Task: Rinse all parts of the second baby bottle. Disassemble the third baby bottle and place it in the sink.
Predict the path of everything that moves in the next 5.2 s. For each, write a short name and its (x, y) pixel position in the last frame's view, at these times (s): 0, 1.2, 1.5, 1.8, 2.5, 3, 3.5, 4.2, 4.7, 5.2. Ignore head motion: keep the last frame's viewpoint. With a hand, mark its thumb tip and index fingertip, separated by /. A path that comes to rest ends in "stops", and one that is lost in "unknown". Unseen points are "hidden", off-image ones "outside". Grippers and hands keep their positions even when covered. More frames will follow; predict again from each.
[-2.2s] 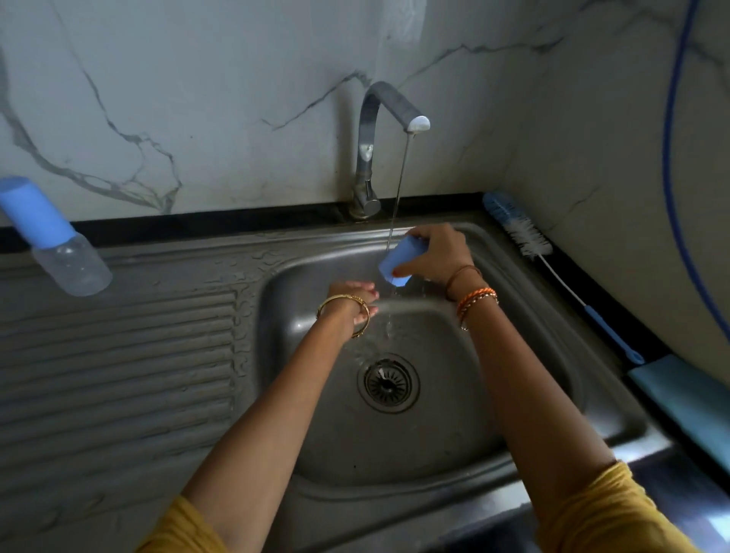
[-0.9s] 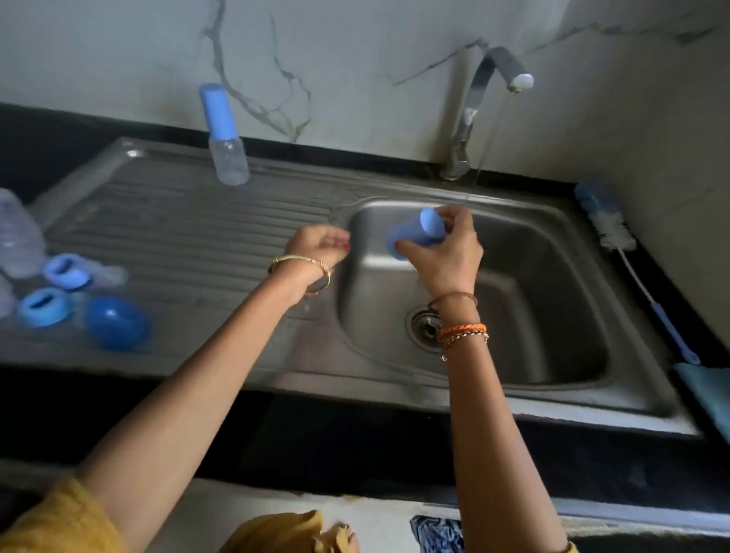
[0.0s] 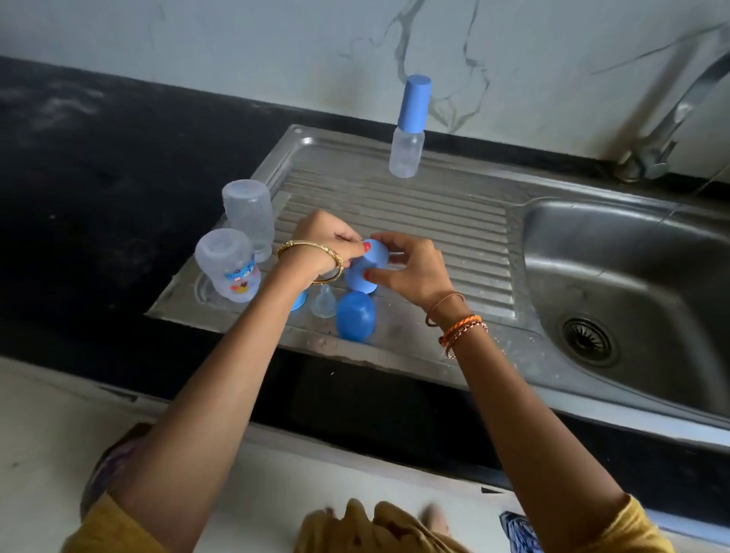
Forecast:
light blue bottle cap: (415, 100) (415, 100) (415, 100) (415, 100) (415, 100) (415, 100) (415, 100) (415, 100) (417, 104) (627, 165)
clear baby bottle body: (406, 154) (406, 154) (406, 154) (406, 154) (406, 154) (406, 154) (406, 154) (407, 151) (402, 155) (533, 172)
blue screw ring: (411, 127) (411, 127) (411, 127) (411, 127) (411, 127) (411, 127) (411, 127) (411, 127) (412, 132) (586, 166)
left hand: (365, 251)/(364, 248) (558, 285)/(559, 277) (615, 313)/(614, 302) (626, 296)/(607, 277) (622, 230)/(641, 218) (627, 244)/(649, 234) (599, 268)/(595, 258) (435, 146)/(390, 136) (418, 152)/(400, 143) (545, 196)/(551, 152)
right hand: (363, 272)/(369, 235) (602, 271)/(615, 258) (654, 317)/(643, 303) (645, 304)/(644, 285) (656, 148)/(651, 177) (640, 227)/(635, 233) (609, 294)/(607, 282) (460, 124)/(467, 118) (414, 94)/(422, 74) (633, 164)/(636, 144)

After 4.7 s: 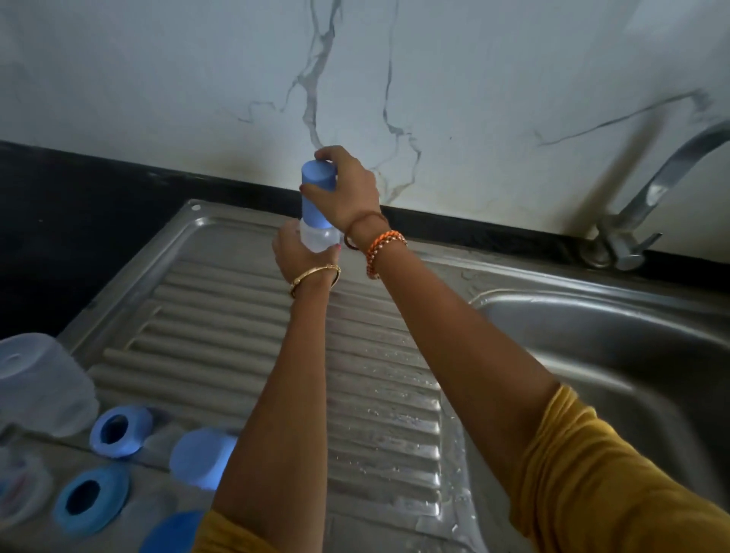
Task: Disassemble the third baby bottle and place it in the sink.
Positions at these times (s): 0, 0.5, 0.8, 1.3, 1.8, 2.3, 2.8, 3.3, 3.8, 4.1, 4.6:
light blue bottle cap: (318, 188) (580, 295) (712, 491) (705, 490) (658, 495) (626, 549) outside stops
clear baby bottle body: (318, 238) (467, 276) (603, 384) (578, 407) (517, 422) (533, 452) (590, 483) (578, 465) (578, 478) (620, 450) (545, 425)
blue screw ring: (318, 220) (528, 290) (677, 453) (657, 454) (582, 453) (596, 480) (646, 531) hidden hidden hidden (697, 504)
clear bottle nipple: hidden hidden hidden hidden (616, 465) (629, 488) hidden hidden hidden hidden hidden
left hand: (331, 239)/(310, 228) (479, 321)/(483, 265) (640, 399)/(661, 387) (593, 458)/(618, 407) (533, 457)/(548, 412) (565, 508)/(550, 446) (622, 497)/(626, 482) (568, 504)/(605, 484) outside/(594, 533) (674, 497)/(670, 440) (564, 442)/(591, 510)
right hand: (306, 181)/(321, 152) (590, 298)/(593, 266) (652, 513)/(654, 497) (696, 499)/(703, 467) (633, 516)/(638, 469) outside/(625, 533) outside/(596, 523) (600, 504)/(601, 458) (648, 496)/(645, 483) (624, 505)/(662, 443) (702, 514)/(699, 447)

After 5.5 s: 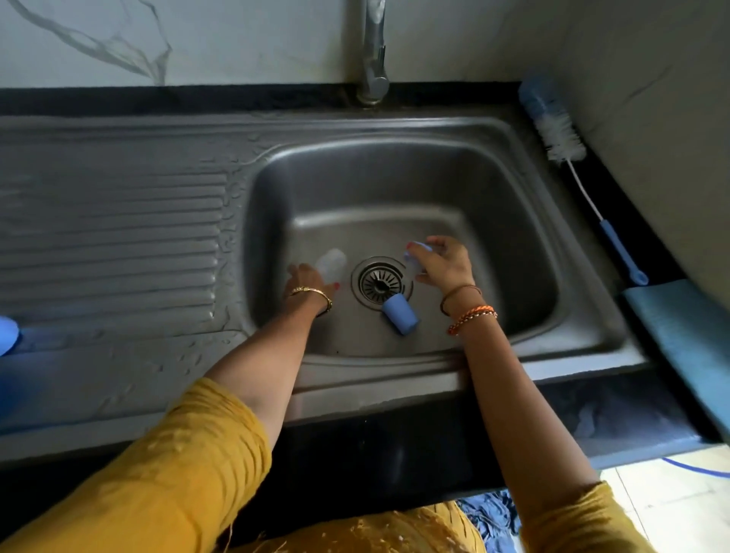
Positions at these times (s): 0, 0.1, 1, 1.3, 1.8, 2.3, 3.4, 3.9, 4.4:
blue screw ring: (420, 250) (420, 250) (391, 244) (391, 248) (385, 247) (381, 251) (386, 248) (412, 240) (428, 222)
clear bottle nipple: (412, 262) (412, 263) (390, 254) (390, 260) (391, 253) (383, 253) (387, 248) (365, 249) (379, 237)
left hand: (341, 283)/(305, 270) (335, 293)/(300, 275) (377, 247)/(381, 233) (380, 254)/(378, 236) (384, 247)/(380, 239) (386, 258)/(383, 239) (361, 229)/(371, 240) (355, 244)/(359, 250) (391, 240)/(377, 233)
right hand: (405, 244)/(423, 240) (406, 242)/(419, 242) (389, 248)/(380, 234) (390, 254)/(383, 237) (390, 244)/(375, 240) (379, 251)/(368, 243) (389, 246)/(386, 222) (419, 240)/(413, 234) (418, 221)/(427, 206)

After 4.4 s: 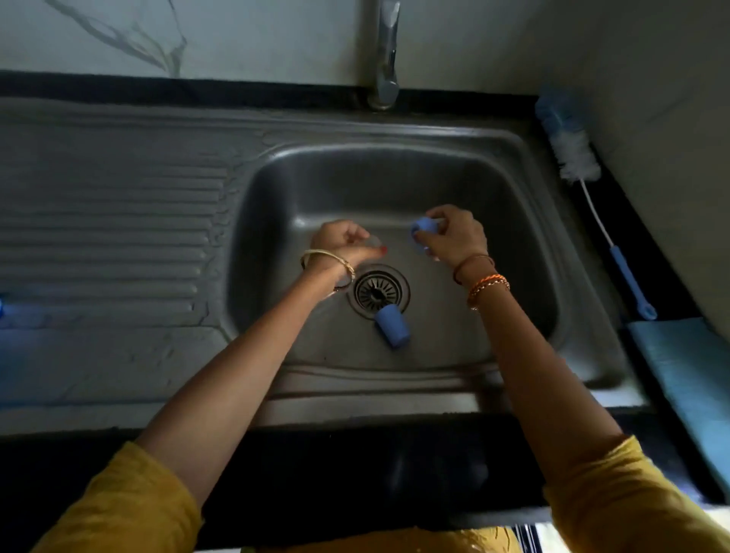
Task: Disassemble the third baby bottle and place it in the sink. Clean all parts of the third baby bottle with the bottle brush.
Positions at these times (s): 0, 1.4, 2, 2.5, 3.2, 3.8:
clear baby bottle body: hidden (336, 284) (341, 270) (347, 195) (185, 140) (221, 147)
blue screw ring: (425, 231) (431, 299) stops
clear bottle nipple: (372, 243) (367, 318) stops
blue and white bottle brush: (591, 204) (591, 204) (569, 210) (497, 202) (394, 226) (397, 218)
left hand: (385, 247)/(370, 239) (345, 288)/(320, 261) (346, 286)/(316, 261) (349, 202)/(329, 185) (144, 108)/(160, 141) (201, 108)/(200, 131)
right hand: (415, 230)/(427, 215) (531, 228)/(562, 193) (583, 258)/(594, 229) (527, 243)/(524, 217) (462, 233)/(455, 237) (447, 222)/(455, 245)

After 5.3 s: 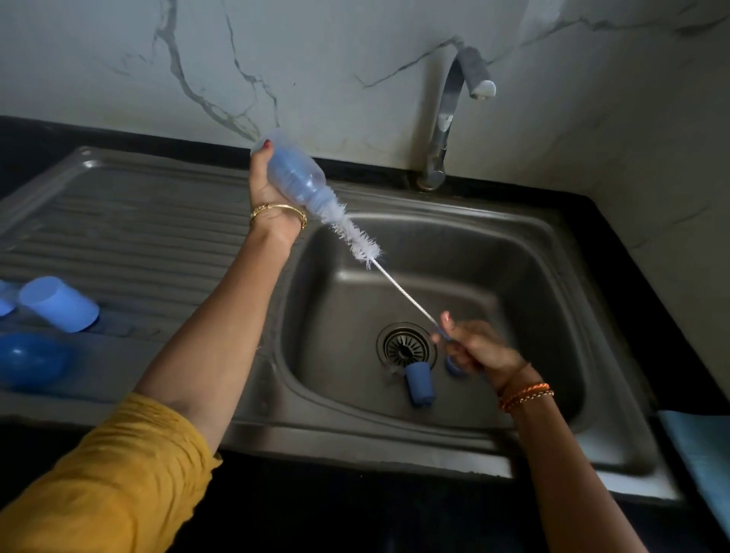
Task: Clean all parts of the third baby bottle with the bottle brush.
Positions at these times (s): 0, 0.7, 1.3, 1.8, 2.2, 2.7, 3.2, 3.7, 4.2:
clear baby bottle body: (291, 172) (288, 191) (292, 168) (292, 170) (296, 187) (297, 176) (294, 164) (302, 186) (276, 189)
blue and white bottle brush: (379, 267) (389, 265) (374, 265) (381, 255) (392, 254) (384, 262) (373, 265) (393, 275) (417, 282)
left hand: (276, 136)/(292, 141) (278, 161)/(301, 177) (283, 152)/(308, 159) (291, 152)/(317, 165) (291, 175)/(307, 188) (297, 155)/(313, 163) (309, 143)/(315, 149) (305, 173)/(313, 175) (272, 169)/(272, 185)
right hand: (438, 314)/(435, 340) (445, 316)/(453, 320) (424, 319)/(426, 337) (441, 308)/(428, 329) (465, 304)/(465, 304) (436, 322)/(431, 336) (420, 330)/(424, 346) (436, 323)/(442, 342) (466, 319)/(469, 348)

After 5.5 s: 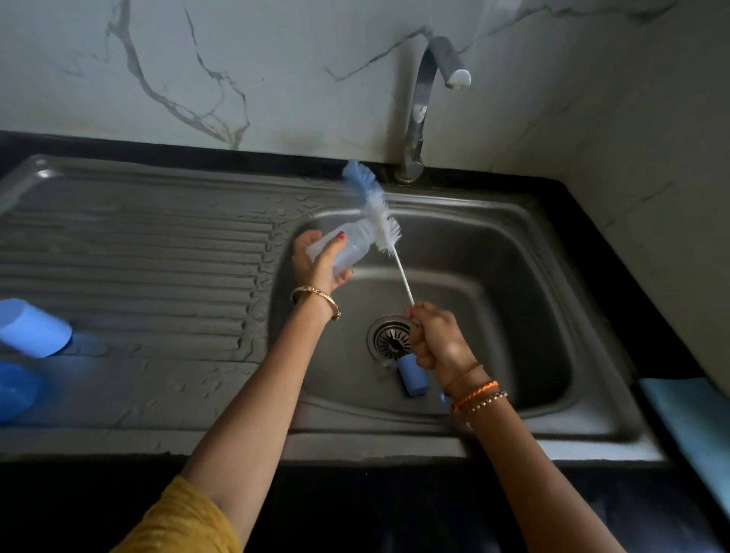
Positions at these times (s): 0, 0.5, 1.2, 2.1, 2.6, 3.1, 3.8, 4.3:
clear baby bottle body: (341, 246) (334, 261) (327, 253) (335, 250) (331, 249) (337, 252) (361, 280) (341, 322)
blue and white bottle brush: (400, 268) (384, 272) (383, 272) (402, 269) (407, 278) (407, 257) (432, 256) (430, 267)
left hand: (342, 236)/(325, 236) (319, 243)/(319, 253) (325, 247)/(319, 256) (332, 247)/(328, 253) (341, 259)/(334, 256) (320, 245)/(343, 261) (375, 306)/(347, 283) (363, 352)/(323, 316)
right hand: (414, 314)/(408, 317) (409, 318)/(399, 330) (411, 314)/(399, 326) (422, 310)/(406, 317) (420, 316)/(406, 322) (420, 311)/(406, 319) (458, 291)/(452, 295) (460, 296)/(454, 300)

